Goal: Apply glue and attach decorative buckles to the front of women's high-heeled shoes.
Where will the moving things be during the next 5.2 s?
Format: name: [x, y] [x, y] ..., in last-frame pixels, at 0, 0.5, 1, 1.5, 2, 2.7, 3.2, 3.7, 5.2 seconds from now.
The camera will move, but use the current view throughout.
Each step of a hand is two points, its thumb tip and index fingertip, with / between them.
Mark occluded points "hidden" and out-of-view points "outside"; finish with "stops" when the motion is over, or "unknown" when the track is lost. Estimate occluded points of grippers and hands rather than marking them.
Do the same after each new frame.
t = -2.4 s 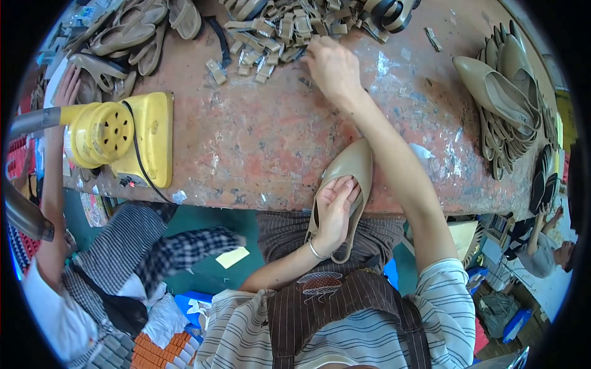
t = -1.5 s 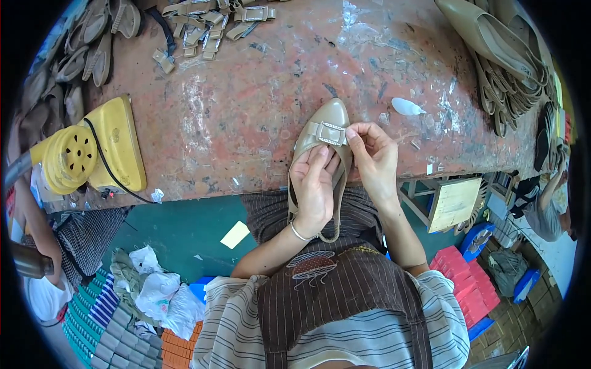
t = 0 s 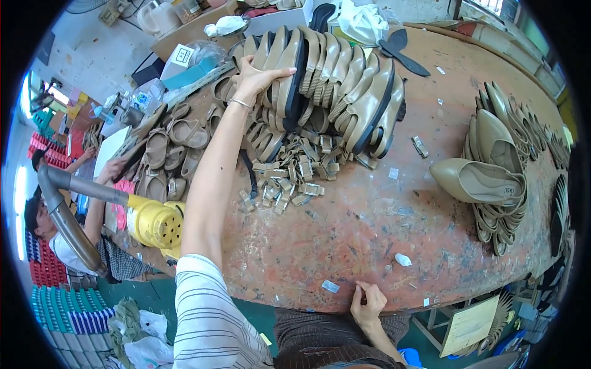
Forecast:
beige pointed slingback shoe: [249, 55] [195, 92] [200, 244] [173, 222] [327, 284] [333, 278] stops
beige pointed slingback shoe: [264, 55] [224, 93] [228, 243] [217, 249] stops
beige pointed slingback shoe: [278, 59] [245, 107] [243, 256] [240, 260] stops
beige pointed slingback shoe: [290, 63] [262, 113] [252, 258] [250, 264] stops
beige pointed slingback shoe: [295, 83] [272, 128] [259, 264] [258, 269] stops
small white glue bottle: [403, 259] [403, 259] [403, 259] [403, 259] [384, 278] [359, 275] [355, 273] [365, 274] [401, 252]
left hand: [292, 70]/[250, 53] [241, 159]/[218, 160] [239, 297]/[229, 284] [163, 249]/[152, 242] [309, 314]/[309, 307] [335, 275]/[340, 267] stops
right hand: [359, 287]/[360, 283] [357, 288]/[358, 285] [360, 284]/[360, 281] [404, 266]/[419, 257] [382, 276]/[387, 267] [359, 279]/[362, 266] [356, 278]/[360, 268] [366, 279]/[369, 270] [352, 273]/[353, 257]

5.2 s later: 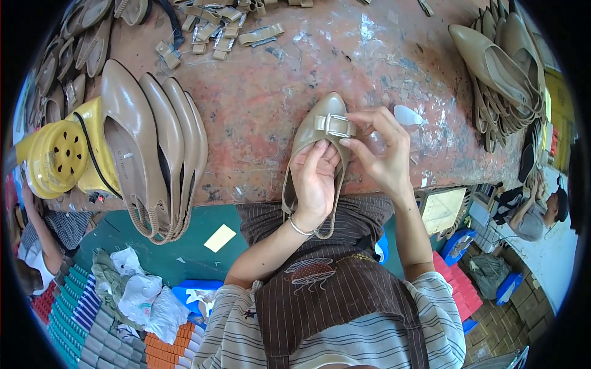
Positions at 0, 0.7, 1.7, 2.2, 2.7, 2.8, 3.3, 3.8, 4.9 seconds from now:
beige pointed slingback shoe: [131, 140] [131, 140] [131, 140] [128, 145] [315, 172] [314, 171] [317, 160] stops
small white glue bottle: [407, 115] [407, 115] [407, 115] [407, 115] [397, 136] [385, 146] [358, 152] [352, 149] [409, 116]
right hand: [348, 140]/[351, 116] [344, 143]/[347, 121] [339, 151]/[336, 145] [399, 142]/[417, 136] [387, 137]/[392, 124] [375, 149]/[379, 137] [357, 159]/[361, 142] [355, 155]/[358, 143] [405, 120]/[412, 106]

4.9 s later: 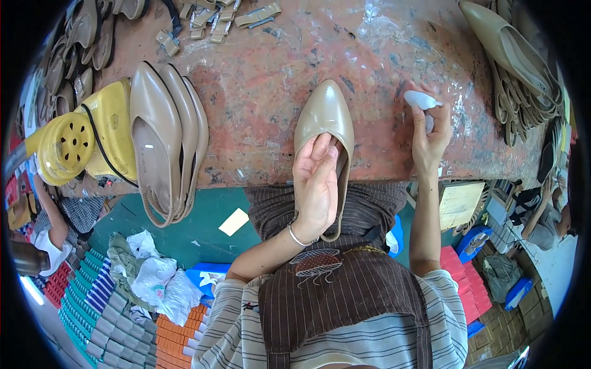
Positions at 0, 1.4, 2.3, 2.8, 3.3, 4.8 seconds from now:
beige pointed slingback shoe: [323, 142] [323, 144] [323, 166] hidden hidden hidden
beige pointed slingback shoe: [155, 137] [155, 137] [155, 137] [155, 137] [96, 151] [319, 154]
small white glue bottle: [420, 100] [421, 104] [421, 104] [421, 104] [421, 104] [354, 146]
beige bow with rhinestone buckle: hidden [331, 125] [318, 155] hidden hidden hidden
left hand: [330, 151]/[324, 128] [330, 146]/[332, 127] [311, 156]/[323, 140] unknown
right hand: [416, 104]/[424, 89] [345, 120]/[337, 114] [376, 126]/[374, 124] [368, 131]/[366, 130] [400, 110]/[422, 94] [356, 152]/[361, 139]

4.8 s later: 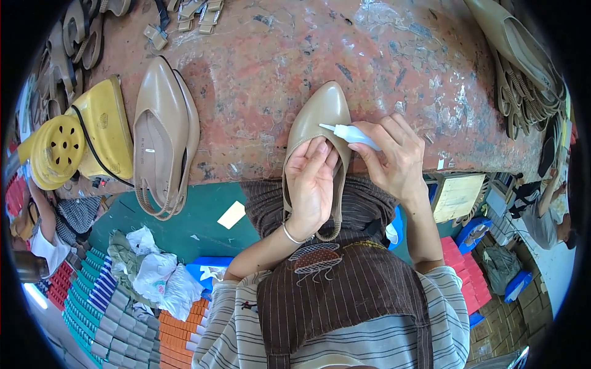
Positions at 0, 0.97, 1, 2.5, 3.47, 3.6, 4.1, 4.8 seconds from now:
beige pointed slingback shoe: [316, 144] [315, 144] [315, 144] [319, 144] [316, 145] [317, 146] [320, 154] [83, 38]
small white glue bottle: [354, 136] [360, 138] [362, 139] [430, 88] stops
beige bow with rhinestone buckle: hidden hidden hidden [347, 64] [324, 123] [325, 123] [325, 134] hidden
left hand: [321, 143]/[323, 139] [318, 148]/[322, 135] [318, 148]/[322, 135] [315, 145]/[322, 139] [312, 141]/[323, 135] [314, 141]/[325, 133] [319, 139]/[326, 126] unknown
right hand: [355, 142]/[361, 128] [361, 145]/[367, 133] [363, 145]/[368, 133] [373, 89]/[369, 74] [338, 139]/[337, 112] [339, 139]/[338, 112] [373, 138]/[377, 122] [369, 136]/[365, 128]

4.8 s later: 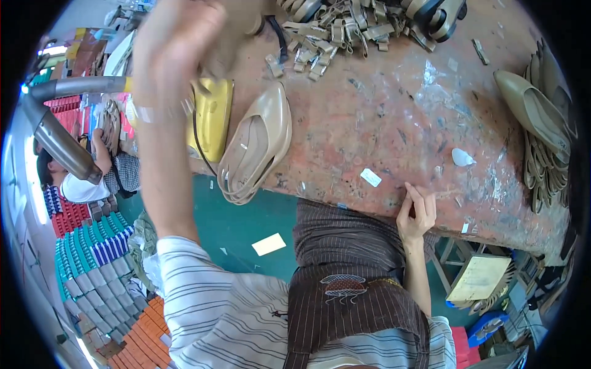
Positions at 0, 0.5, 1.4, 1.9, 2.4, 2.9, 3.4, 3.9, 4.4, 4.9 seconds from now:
beige pointed slingback shoe: [226, 35] [242, 16] stops
beige pointed slingback shoe: [256, 138] [262, 138] [377, 188] [377, 187] [377, 187] [377, 187] [377, 186] [376, 187] stops
small white glue bottle: [463, 158] [463, 158] [432, 179] [406, 186] [405, 184] [405, 184] [404, 184] [415, 188] [465, 171] [465, 171]
left hand: outside [239, 140]/[235, 133] [381, 214]/[381, 189] [382, 191]/[384, 182] [382, 192]/[383, 184] [381, 193]/[385, 180] [383, 191]/[386, 177] [382, 192]/[385, 180] [384, 195]/[384, 189] [387, 193]/[386, 191]
right hand: [412, 192]/[410, 184] [462, 186]/[478, 179] [428, 182]/[431, 171] [408, 193]/[412, 180] [407, 192]/[412, 180] [408, 192]/[414, 183] [407, 191]/[411, 183] [415, 196]/[418, 184] [463, 184]/[483, 176] [373, 47]/[380, 49]

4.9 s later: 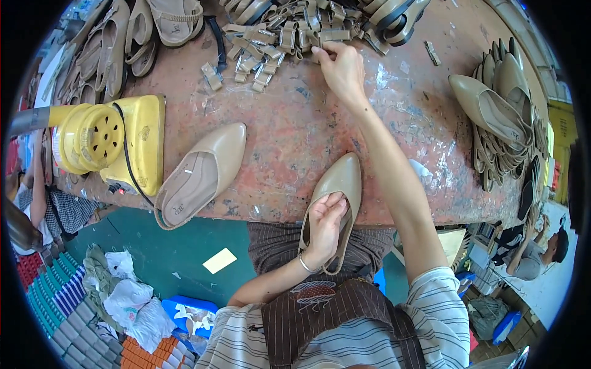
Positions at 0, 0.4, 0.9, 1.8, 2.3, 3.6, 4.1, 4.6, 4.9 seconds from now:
beige pointed slingback shoe: [333, 198] [329, 198] [329, 199] [328, 200] [304, 127] [190, 22] stops
beige pointed slingback shoe: [203, 172] [203, 172] [203, 172] [203, 172] hidden [323, 189] stops
small white glue bottle: [419, 168] [419, 168] [419, 168] [419, 168] [419, 168] [398, 175] [357, 187] [350, 181] [350, 180]
beige bow with rhinestone buckle: [319, 51] [362, 157] [344, 179] [335, 183] [284, 89] hidden hidden hidden hidden
left hand: [341, 200]/[340, 199] [336, 201]/[336, 196] [337, 199]/[340, 183] [333, 184]/[339, 176] [261, 105]/[268, 90] [332, 216]/[325, 190] [330, 205]/[323, 175] [331, 199]/[326, 172] [331, 199]/[328, 175]
right hand: [317, 49]/[323, 52] [380, 165]/[379, 140] [354, 193]/[354, 171] [353, 197]/[360, 173] [375, 191]/[377, 181] [392, 173]/[398, 164] [353, 195]/[360, 177] [349, 190]/[354, 176] [350, 188]/[356, 178]

